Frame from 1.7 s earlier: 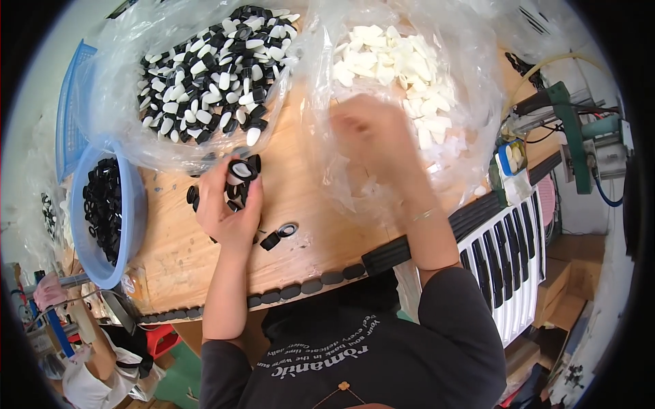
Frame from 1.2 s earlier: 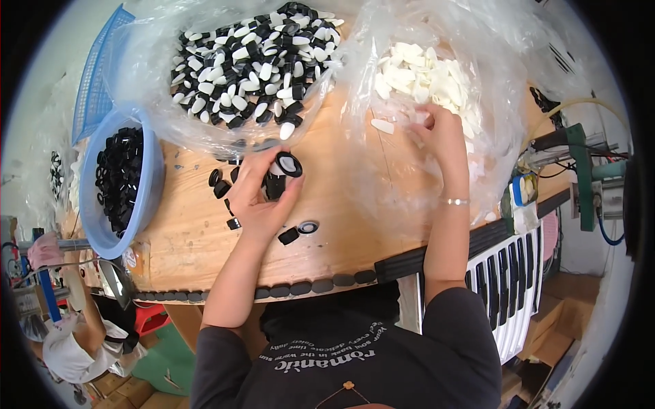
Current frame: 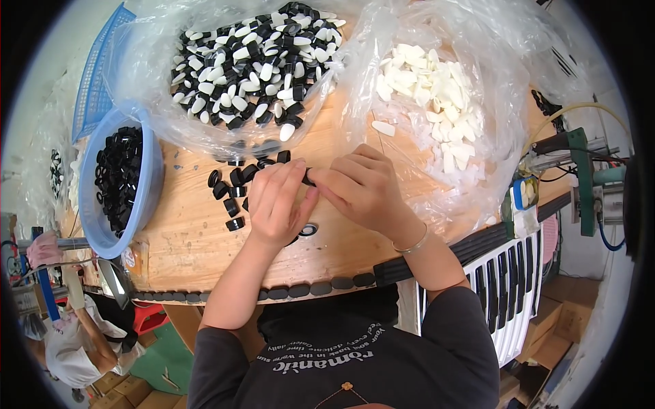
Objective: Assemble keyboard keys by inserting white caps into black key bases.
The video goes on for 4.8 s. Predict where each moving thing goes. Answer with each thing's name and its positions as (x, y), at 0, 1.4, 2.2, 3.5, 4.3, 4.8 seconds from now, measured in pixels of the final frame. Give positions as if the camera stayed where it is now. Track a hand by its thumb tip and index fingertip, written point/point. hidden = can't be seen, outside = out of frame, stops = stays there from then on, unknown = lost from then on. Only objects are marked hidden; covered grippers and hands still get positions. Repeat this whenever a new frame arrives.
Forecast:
translucent plastic insert: hidden hidden hidden (329, 182) (309, 171) (321, 173)
left hand: (308, 184)/(302, 163) (305, 178)/(302, 164) (304, 173)/(302, 157) (317, 197)/(311, 158) (308, 177)/(299, 157) (313, 182)/(310, 162)
right hand: (320, 182)/(319, 178) (318, 180)/(321, 177) (320, 176)/(320, 172) (320, 184)/(304, 144) (320, 175)/(318, 170) (323, 176)/(326, 174)

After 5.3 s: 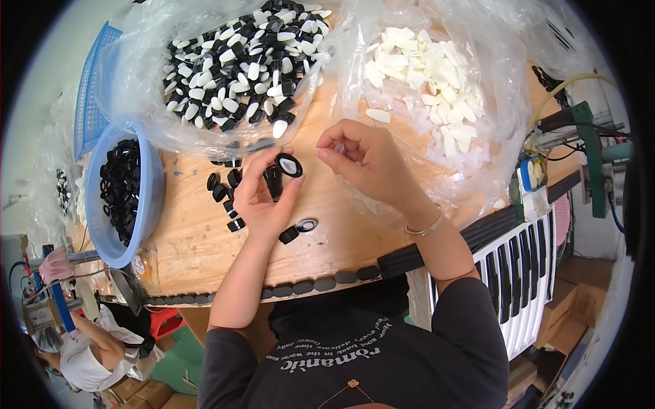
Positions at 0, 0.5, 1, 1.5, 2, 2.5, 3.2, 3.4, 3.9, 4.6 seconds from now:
black oval base with white cap: (289, 165) (296, 165) (305, 167) (320, 180) (313, 173) (300, 168) (299, 168) (300, 172) (296, 172) (303, 177)
translucent plastic insert: (339, 148) (332, 160) (318, 171) (328, 178) (320, 177) (301, 172) (299, 171) (300, 171) (297, 172) (303, 177)
left hand: (300, 177)/(278, 150) (302, 175)/(287, 152) (305, 179)/(298, 159) (319, 191)/(314, 165) (318, 190)/(309, 161) (308, 180)/(292, 156) (307, 182)/(288, 153) (308, 181)/(293, 155) (307, 181)/(290, 154) (311, 186)/(296, 160)
right hand: (321, 158)/(320, 151) (324, 155)/(306, 137) (326, 172)/(290, 138) (328, 182)/(290, 150) (314, 188)/(293, 133) (309, 182)/(311, 177) (311, 177)/(313, 173) (310, 174)/(316, 166) (308, 183)/(304, 179) (309, 176)/(311, 166)

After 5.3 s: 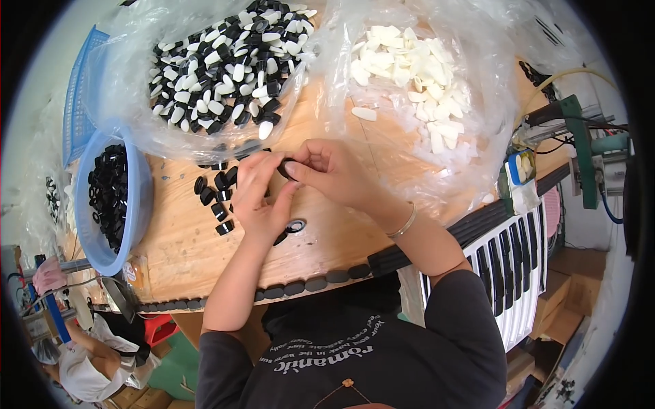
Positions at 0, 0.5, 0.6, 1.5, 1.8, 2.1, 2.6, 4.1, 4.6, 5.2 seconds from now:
black oval base with white cap: (289, 169) (274, 169) (273, 172) (276, 166) (278, 168) (277, 163) (280, 168) (293, 153) (243, 51) hidden
black oval key base: (296, 226) (296, 226) (296, 226) (296, 226) (296, 226) (296, 226) (296, 226) (296, 226) (297, 224) (284, 165)
left hand: (292, 180)/(280, 157) (287, 183)/(265, 150) (287, 186)/(265, 152) (288, 183)/(269, 150) (288, 184)/(271, 152) (286, 179)/(271, 150) (288, 177)/(270, 155) (275, 165)/(272, 158) (300, 225)/(299, 207) (287, 179)/(282, 156)
right hand: (292, 167)/(290, 168) (381, 110)/(384, 108) (375, 108)/(378, 100) (389, 120)/(386, 111) (372, 103)/(370, 97) (363, 107)/(364, 101) (288, 171)/(284, 160) (296, 155)/(285, 142) (261, 68)/(276, 48) (360, 110)/(360, 104)

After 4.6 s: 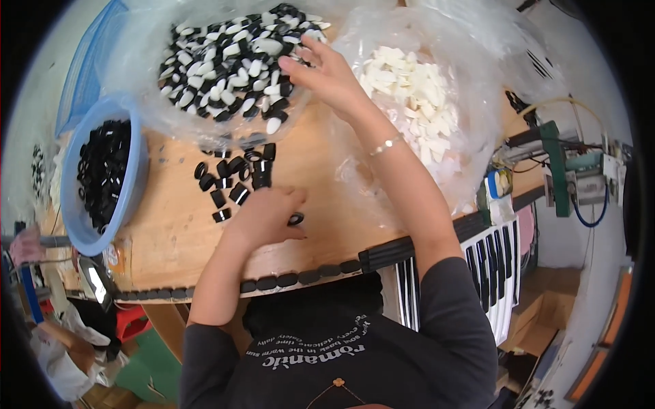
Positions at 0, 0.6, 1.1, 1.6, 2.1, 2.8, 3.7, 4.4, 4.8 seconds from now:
black oval key base: (295, 219) (293, 159) (290, 162) (289, 164) (294, 154) (295, 153) (298, 159) (299, 163) (294, 160)
white key cap: (360, 118) (363, 113) (300, 165) (303, 167) (311, 156) (308, 155) (301, 157) (295, 163) (289, 162)
left hand: (297, 220)/(298, 202) (293, 174)/(292, 151) (288, 171)/(286, 155) (288, 172)/(287, 158) (283, 164)/(284, 154) (284, 163)/(282, 160) (290, 170)/(291, 161) (290, 174)/(290, 167) (289, 170)/(281, 149)
right hand: (288, 65)/(300, 51) (363, 120)/(363, 115) (306, 167)/(299, 159) (303, 174)/(298, 165) (301, 164)/(295, 152) (299, 166)/(312, 135) (300, 170)/(303, 156) (303, 173)/(305, 161) (296, 176)/(298, 166)

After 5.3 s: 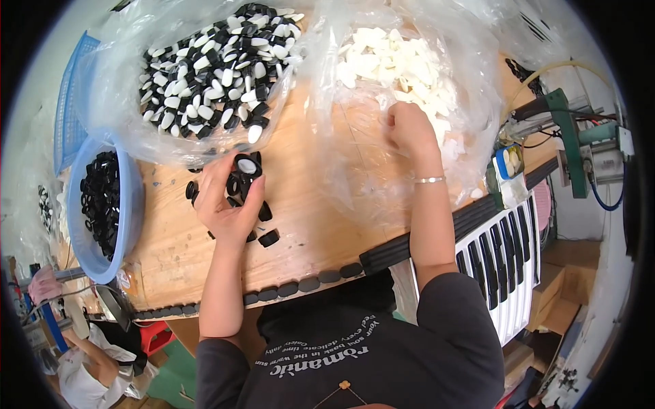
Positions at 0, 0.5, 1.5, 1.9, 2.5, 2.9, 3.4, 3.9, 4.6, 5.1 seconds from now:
black oval key base: (247, 166) (259, 169) (269, 169) (279, 170) (282, 174) (278, 176) (277, 180) (273, 178) (274, 170) (268, 175)
white key cap: (247, 166) (258, 169) (268, 169) (280, 171) hidden hidden hidden hidden hidden hidden
translucent plastic insert: hidden hidden (381, 114) (287, 165) (285, 174) (279, 176) (275, 179) (272, 177) (274, 169) (269, 175)
left hand: (258, 177)/(237, 151) (267, 179)/(248, 154) (273, 180)/(257, 155) (280, 178)/(268, 155) (288, 183)/(274, 161) (281, 181)/(266, 159) (276, 182)/(265, 161) (280, 181)/(264, 158) (279, 181)/(259, 151) (271, 180)/(255, 157)
right hand: (395, 130)/(394, 126) (378, 112)/(382, 112) (384, 119)/(382, 114) (303, 164)/(300, 161) (296, 176)/(297, 172) (289, 172)/(284, 159) (278, 182)/(270, 173) (279, 179)/(267, 167) (282, 174)/(271, 157) (282, 181)/(283, 167)

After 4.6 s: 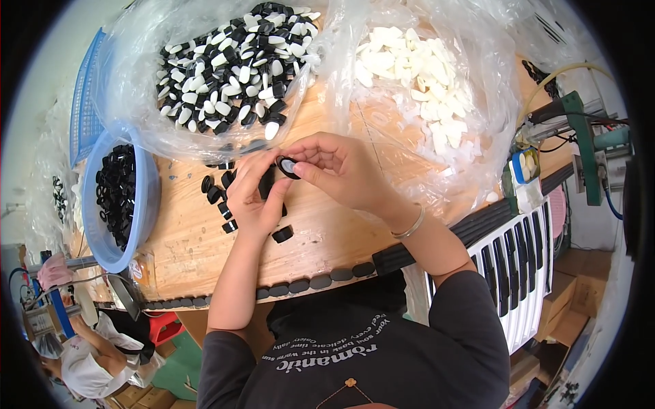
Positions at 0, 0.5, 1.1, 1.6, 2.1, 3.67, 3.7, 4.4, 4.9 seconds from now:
translucent plastic insert: (289, 166) (283, 171) (287, 168) (312, 153) hidden (296, 166) (295, 166) (295, 168) (289, 165)
left hand: (294, 178)/(274, 147) (286, 176)/(270, 153) (288, 174)/(274, 153) (281, 170)/(269, 150) (303, 182)/(292, 158) (301, 178)/(285, 153) (301, 178)/(285, 153) (298, 177)/(283, 154) (302, 178)/(289, 157)
right hand: (297, 170)/(286, 153) (296, 177)/(298, 164) (298, 176)/(300, 171) (323, 154)/(324, 152) (313, 181)/(305, 171) (299, 169)/(286, 147) (299, 171)/(285, 147) (299, 173)/(290, 161) (297, 171)/(293, 168)

